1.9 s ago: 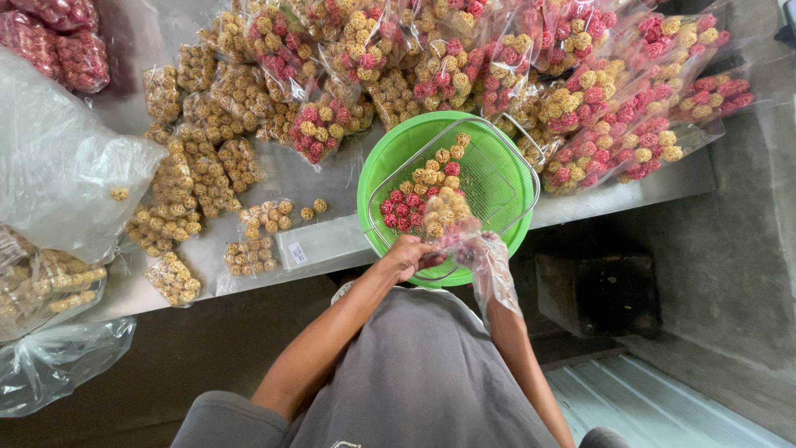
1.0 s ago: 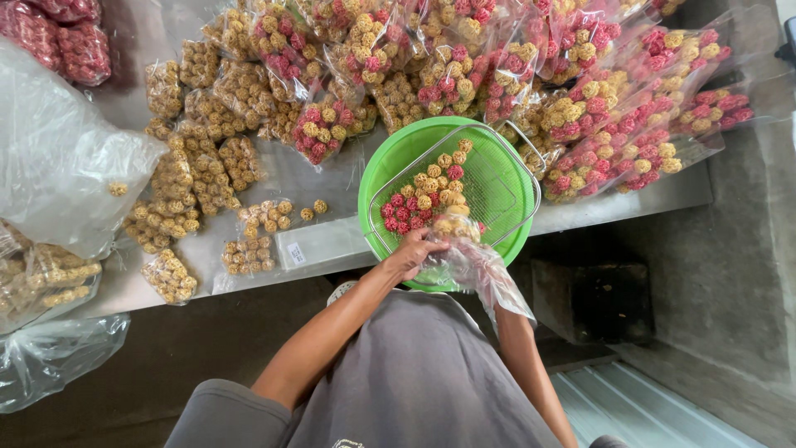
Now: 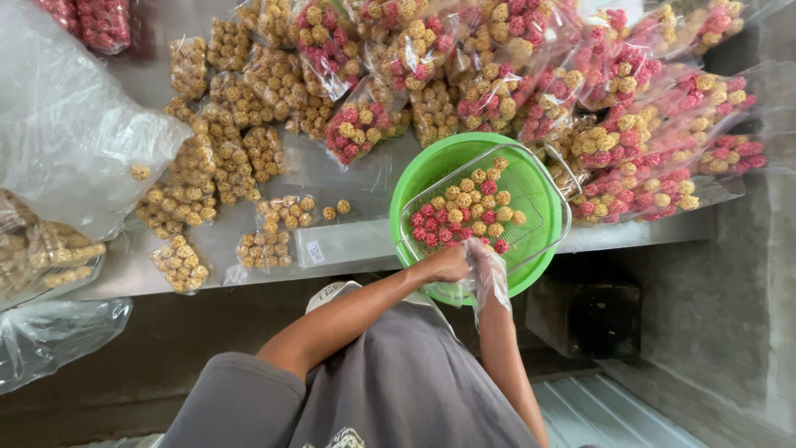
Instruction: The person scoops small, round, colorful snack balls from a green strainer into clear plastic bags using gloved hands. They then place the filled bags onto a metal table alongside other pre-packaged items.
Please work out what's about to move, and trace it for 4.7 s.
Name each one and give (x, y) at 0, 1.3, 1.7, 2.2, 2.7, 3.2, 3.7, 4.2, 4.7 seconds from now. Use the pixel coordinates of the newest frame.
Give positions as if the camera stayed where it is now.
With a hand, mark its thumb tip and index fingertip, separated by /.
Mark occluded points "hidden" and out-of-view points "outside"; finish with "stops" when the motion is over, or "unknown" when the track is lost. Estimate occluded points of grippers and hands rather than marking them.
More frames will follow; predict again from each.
clear plastic packaging bag: (336, 178) (336, 178) (336, 178) (336, 178) (336, 178) (319, 159) (229, 138) (423, 239) (498, 259)
left hand: (469, 267)/(468, 259) (25, 82)/(9, 80) (10, 49)/outside (303, 249)/(289, 220) (292, 203)/(280, 197) (272, 139)/(272, 139) (192, 106)/(189, 108) (396, 206)/(399, 194) (490, 224)/(505, 201)
right hand: (473, 241)/(467, 246) (378, 206)/(388, 206) (394, 224)/(398, 230) (408, 250)/(414, 247) (422, 256)/(424, 252) (440, 258)/(443, 257) (401, 202)/(404, 199) (435, 204)/(435, 183) (533, 241)/(536, 222)

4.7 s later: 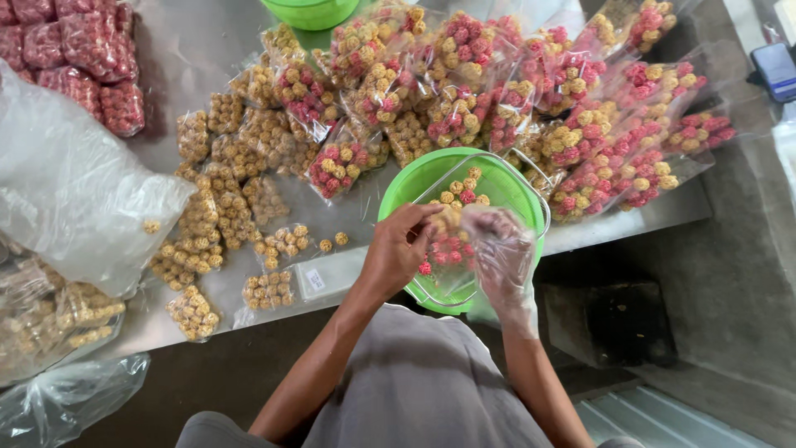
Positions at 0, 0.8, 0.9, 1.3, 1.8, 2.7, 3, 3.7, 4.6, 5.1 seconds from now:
clear plastic packaging bag: (450, 259) (466, 261) (470, 262) (473, 270) (452, 249) (408, 253) (413, 265) (388, 275) (392, 256) (397, 258)
left hand: (433, 227)/(441, 206) (458, 237)/(467, 219) (458, 235)/(468, 216) (454, 238)/(462, 223) (430, 266)/(446, 243) (387, 258)/(400, 229) (385, 262)/(412, 237) (350, 269)/(386, 244) (362, 267)/(386, 227) (382, 287)/(406, 228)
right hand: (467, 235)/(467, 219) (492, 240)/(479, 223) (517, 259)/(490, 229) (505, 248)/(486, 223) (442, 244)/(452, 233) (416, 272)/(414, 277) (437, 279)/(447, 283) (394, 290)/(410, 253) (438, 270)/(444, 255) (396, 247)/(416, 226)

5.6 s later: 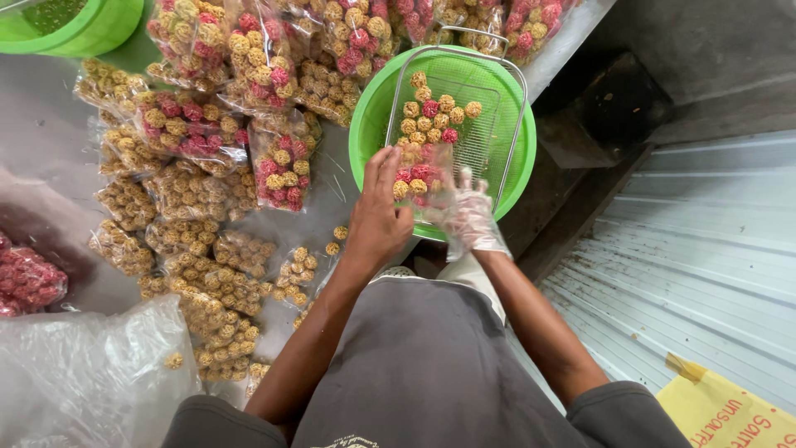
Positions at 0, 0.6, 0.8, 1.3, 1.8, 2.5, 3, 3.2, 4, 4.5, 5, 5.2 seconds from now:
clear plastic packaging bag: (423, 177) (423, 177) (422, 181) (429, 177) (427, 182) (408, 175) (416, 174) (419, 165) (403, 179) (389, 190) (402, 171) (401, 161)
handful of pink and tan snack balls: hidden hidden hidden hidden hidden (429, 120) (453, 112) (476, 120) hidden hidden hidden hidden
handful of tan snack balls: hidden hidden hidden hidden hidden hidden hidden hidden (402, 138) (404, 152) (446, 137) (487, 126)
left hand: (401, 203)/(395, 148) (402, 212)/(396, 153) (402, 212)/(399, 150) (409, 215)/(416, 149) (441, 233)/(462, 176) (398, 225)/(380, 160) (410, 217)/(395, 149) (418, 219)/(402, 142) (368, 231)/(391, 177) (372, 234)/(395, 181) (391, 216)/(400, 154) (408, 200)/(408, 139)
right hand: (424, 211)/(448, 168) (412, 206)/(425, 185) (416, 205)/(434, 176) (438, 189)/(452, 141) (417, 169)/(408, 156) (426, 166)/(406, 119) (438, 132)/(440, 107) (455, 136)/(476, 100) (406, 133)/(427, 115) (393, 183)/(401, 145) (440, 150)/(442, 123) (488, 133)/(501, 98)

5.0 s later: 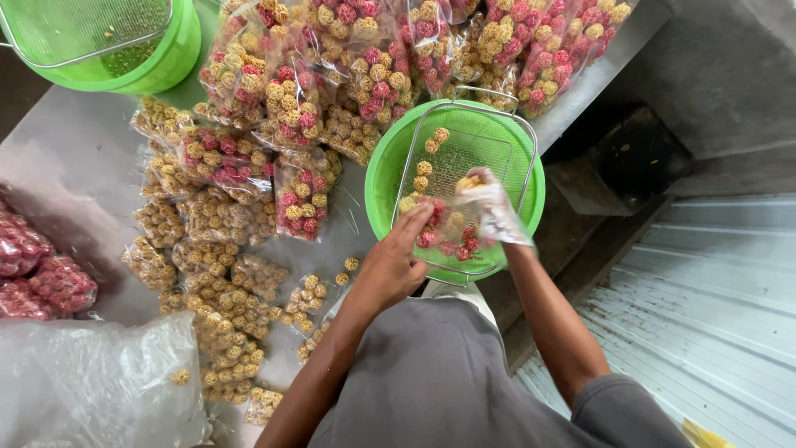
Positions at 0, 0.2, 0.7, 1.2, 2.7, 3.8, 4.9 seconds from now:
clear plastic packaging bag: (429, 220) (428, 210) (438, 206) (426, 213) (423, 227) (446, 173) (446, 154)
handful of tan snack balls: (470, 185) (513, 184) hidden hidden hidden hidden hidden
left hand: (417, 263)/(428, 204) (433, 247)/(436, 191) (428, 231)/(421, 187) (430, 259)/(396, 186) (401, 250)/(413, 202) (428, 196)/(426, 147) (450, 190)/(458, 120)
right hand: (464, 197)/(466, 172) (513, 191)/(527, 159) (491, 201)/(495, 182) (436, 247)/(440, 217) (457, 133)/(454, 132) (424, 242)/(424, 209) (425, 233)/(423, 216)

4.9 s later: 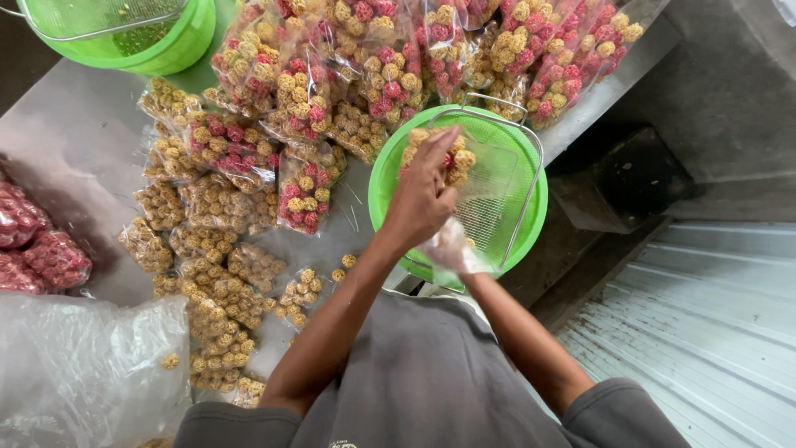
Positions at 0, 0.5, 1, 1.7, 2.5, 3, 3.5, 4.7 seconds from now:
clear plastic packaging bag: (443, 157) (451, 175) (450, 179) (454, 177) (390, 18) outside outside outside
left hand: (445, 192)/(456, 124) (429, 200)/(436, 145) (428, 198)/(434, 144) (434, 194)/(441, 141) outside outside outside (479, 64)/(495, 38)
right hand: (419, 235)/(417, 217) (440, 247)/(434, 234) (484, 183)/(489, 179) (503, 178)/(505, 163) (514, 123)/(516, 120) (462, 153)/(462, 156) (511, 104)/(505, 110) (488, 140)/(488, 148)

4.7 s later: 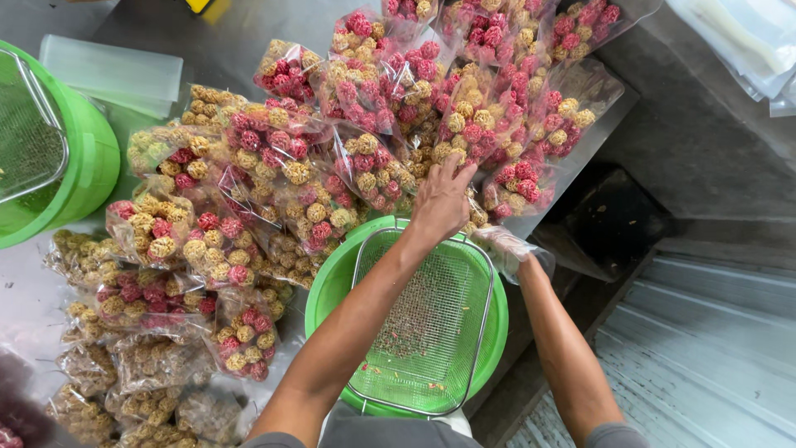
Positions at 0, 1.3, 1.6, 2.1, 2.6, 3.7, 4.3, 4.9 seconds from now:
small packet of tan snack balls: (474, 218) (431, 349) (433, 352) (449, 352) (438, 342) (447, 358) hidden hidden
small packet of tan snack balls: hidden (424, 386) (430, 389) (407, 359) (401, 365) (401, 365) (410, 338) (432, 380)
left hand: (458, 198)/(471, 166) (428, 378)/(417, 346) (403, 351)/(417, 343) (438, 367)/(439, 362) (436, 375)/(440, 355) (434, 386)/(449, 382) (402, 328)/(387, 321) (428, 348)/(429, 343)
right hand: (471, 237)/(472, 244) (436, 380)/(452, 351) (450, 371)/(460, 349) (457, 385)/(451, 365) (458, 368)/(455, 350) (451, 337)/(444, 343) (438, 333)/(442, 325) (445, 360)/(441, 353)

